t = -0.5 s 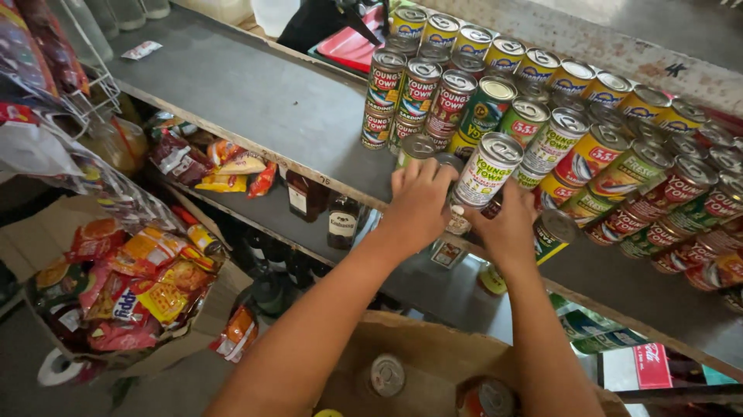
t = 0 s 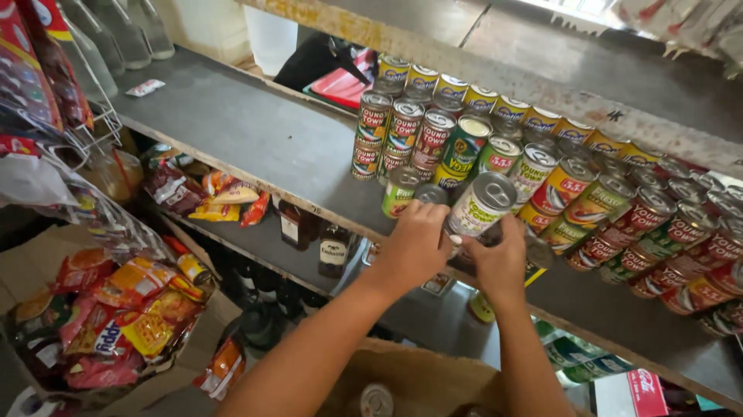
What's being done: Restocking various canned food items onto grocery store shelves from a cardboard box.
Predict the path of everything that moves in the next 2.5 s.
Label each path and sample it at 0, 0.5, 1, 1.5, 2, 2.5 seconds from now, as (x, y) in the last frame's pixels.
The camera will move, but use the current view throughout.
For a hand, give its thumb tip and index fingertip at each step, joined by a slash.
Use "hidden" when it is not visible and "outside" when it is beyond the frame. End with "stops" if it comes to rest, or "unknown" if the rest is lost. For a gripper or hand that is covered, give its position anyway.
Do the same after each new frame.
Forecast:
stack of white Young's Town cans: (478, 211) (575, 204) (713, 264) (671, 283) (650, 273) (689, 284)
left hand: (450, 237)/(443, 221) (527, 247)/(523, 200) (668, 300)/(663, 268) (641, 324)/(645, 283) (651, 307)/(630, 275) (693, 321)/(668, 284)
right hand: (461, 238)/(485, 212) (545, 240)/(584, 205) (669, 294)/(715, 265) (636, 309)/(673, 281) (586, 313)/(617, 300) (632, 324)/(655, 317)

